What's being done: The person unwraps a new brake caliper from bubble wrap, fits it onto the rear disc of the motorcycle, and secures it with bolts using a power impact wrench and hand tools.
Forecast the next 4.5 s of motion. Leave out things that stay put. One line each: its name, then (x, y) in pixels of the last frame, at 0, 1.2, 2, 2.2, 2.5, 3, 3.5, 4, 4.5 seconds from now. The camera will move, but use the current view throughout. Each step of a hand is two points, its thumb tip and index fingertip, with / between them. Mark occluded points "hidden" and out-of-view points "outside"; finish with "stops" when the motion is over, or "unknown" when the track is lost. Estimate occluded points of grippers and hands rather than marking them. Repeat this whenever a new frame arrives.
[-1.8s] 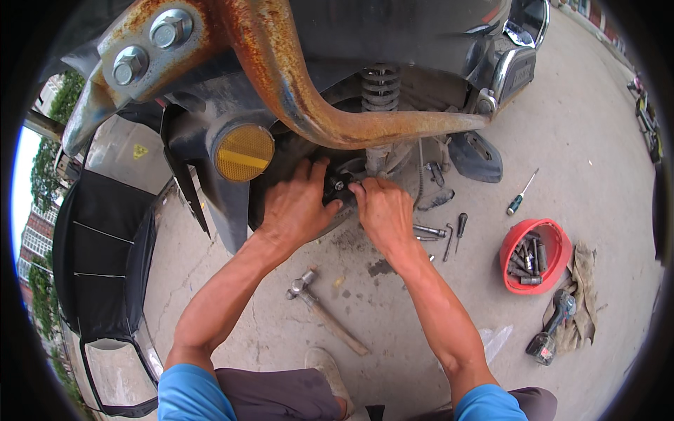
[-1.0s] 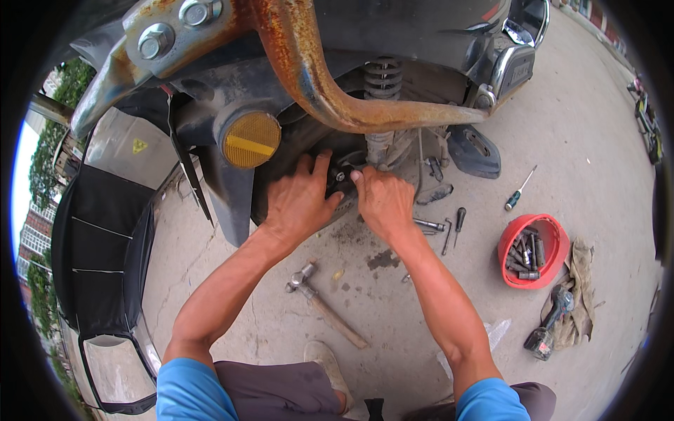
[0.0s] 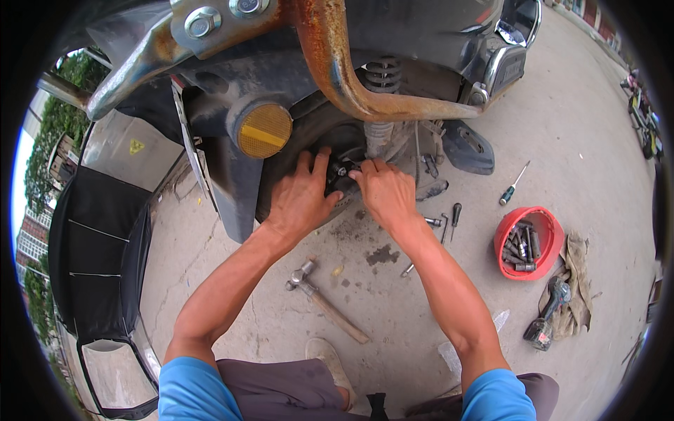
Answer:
black brake caliper: (339, 172) (340, 176) (328, 179) (326, 179) (328, 180) (333, 178) stops
long steel bolt: hidden (354, 175) (340, 206) (342, 209) (350, 228) (382, 246) hidden hidden hidden
left hand: (335, 196)/(324, 150) (336, 192)/(332, 153) (319, 173)/(325, 151) (316, 174)/(322, 153) (319, 171)/(323, 152) (325, 172)/(328, 150) stops
right hand: (356, 171)/(369, 176) (365, 176)/(371, 175) (339, 212)/(341, 208) (337, 214)/(336, 211) (355, 234)/(355, 229) (383, 248)/(388, 240) (388, 216)/(395, 206) (390, 228)/(392, 224) (391, 224)/(391, 212)

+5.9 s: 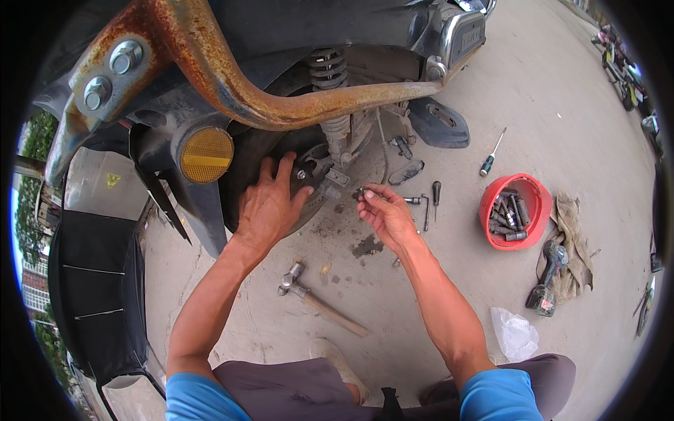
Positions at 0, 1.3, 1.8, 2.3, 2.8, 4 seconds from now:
short steel bolt: (360, 195) (324, 163) stops
right hand: (366, 194)/(363, 186) (329, 167)/(325, 153) (332, 164)/(329, 151) (330, 165)/(331, 157) (334, 171)/(336, 161) (336, 170)/(332, 157)

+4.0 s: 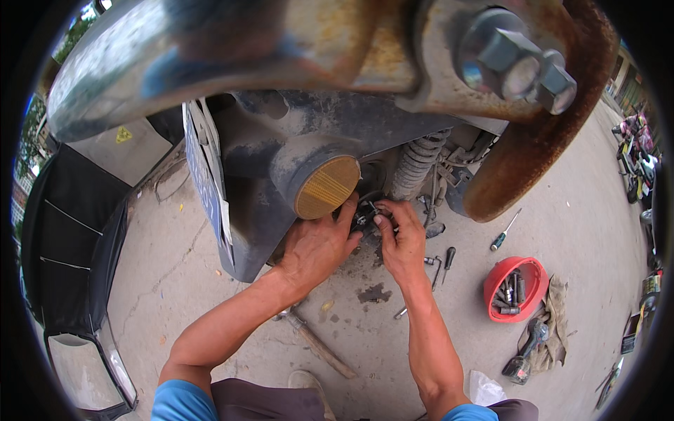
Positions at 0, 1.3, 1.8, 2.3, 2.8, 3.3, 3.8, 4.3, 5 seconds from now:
left hand: (358, 237)/(354, 195) (352, 235)/(344, 196) (349, 232)/(344, 193) (343, 232)/(339, 192) (348, 232)/(345, 191) stops
right hand: (382, 219)/(383, 204) (381, 225)/(382, 209) (374, 221)/(377, 210) (370, 219)/(372, 214) (370, 219)/(373, 212) (366, 215)/(372, 220) (373, 220)/(378, 222) stops

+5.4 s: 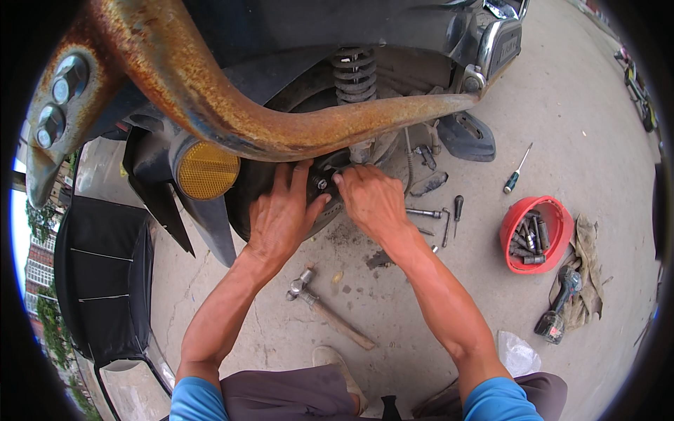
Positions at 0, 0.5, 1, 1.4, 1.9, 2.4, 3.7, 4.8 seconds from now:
black brake caliper: (320, 184) (321, 185) (321, 184) (316, 184) (307, 184) (302, 186) (297, 180) (305, 188)
long steel bolt: hidden hidden hidden hidden (385, 263) (384, 262) (309, 216) (312, 213)
left hand: (324, 199)/(308, 161) (323, 199)/(307, 159) (325, 198)/(307, 160) (318, 195)/(304, 158) (314, 194)/(300, 152) (310, 202)/(301, 155) (302, 200)/(297, 153) (307, 203)/(304, 156)
right hand: (343, 180)/(353, 185) (342, 181)/(353, 183) (341, 180)/(353, 184) (376, 191)/(383, 190) (393, 271)/(392, 262) (386, 266)/(389, 261) (317, 225)/(319, 218) (313, 219)/(318, 218)

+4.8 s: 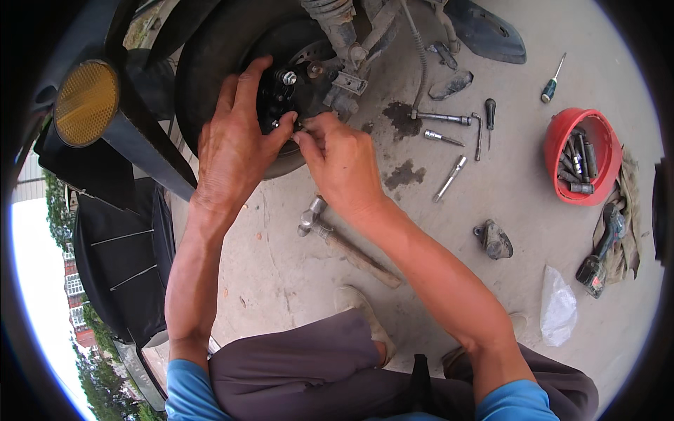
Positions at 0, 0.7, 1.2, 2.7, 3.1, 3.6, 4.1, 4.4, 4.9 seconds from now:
long steel bolt: (298, 127) hidden hidden hidden (300, 140) (298, 142) (290, 132) stops
left hand: (286, 115)/(266, 58) (291, 117)/(272, 62) (291, 116)/(270, 62) (290, 117)/(269, 62) (291, 115)/(272, 61) (293, 115)/(273, 60) (301, 222)/(260, 187) (255, 160)/(226, 158) (325, 202)/(310, 185)
right hand: (299, 135)/(307, 133) (307, 135)/(323, 138) (304, 131)/(321, 140) (307, 129)/(318, 146) (307, 121)/(307, 149) (303, 122)/(308, 150) (369, 211)/(383, 197) (400, 246)/(398, 213) (427, 269)/(408, 240)

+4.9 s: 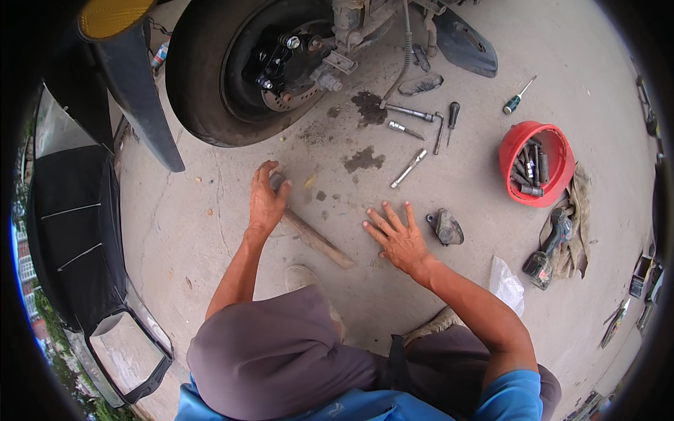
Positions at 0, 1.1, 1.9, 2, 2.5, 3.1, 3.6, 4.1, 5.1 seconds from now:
cordless impact wrench: (549, 247) (544, 242) (547, 272) (541, 264) (433, 216) (408, 216) (413, 203) (402, 206) (377, 202)
hex bit socket: (405, 131) (405, 131) (407, 136) (406, 140) (334, 157) (325, 153) (332, 151) (351, 140) (340, 124)
left hand: (285, 181)/(272, 162) (291, 207)/(296, 183) (390, 145)/(394, 135) (395, 156)/(395, 146) (328, 161)/(337, 146) (330, 159)/(335, 143) (332, 145)/(330, 149) (352, 141)/(358, 139) (278, 84)/(253, 69)
right hand: (381, 253)/(365, 224) (537, 236)/(558, 235) (539, 272)/(543, 268) (524, 274)/(530, 262) (409, 239)/(409, 217) (383, 224)/(376, 206) (386, 212)/(389, 194) (377, 209)/(379, 194) (364, 197)/(356, 184)

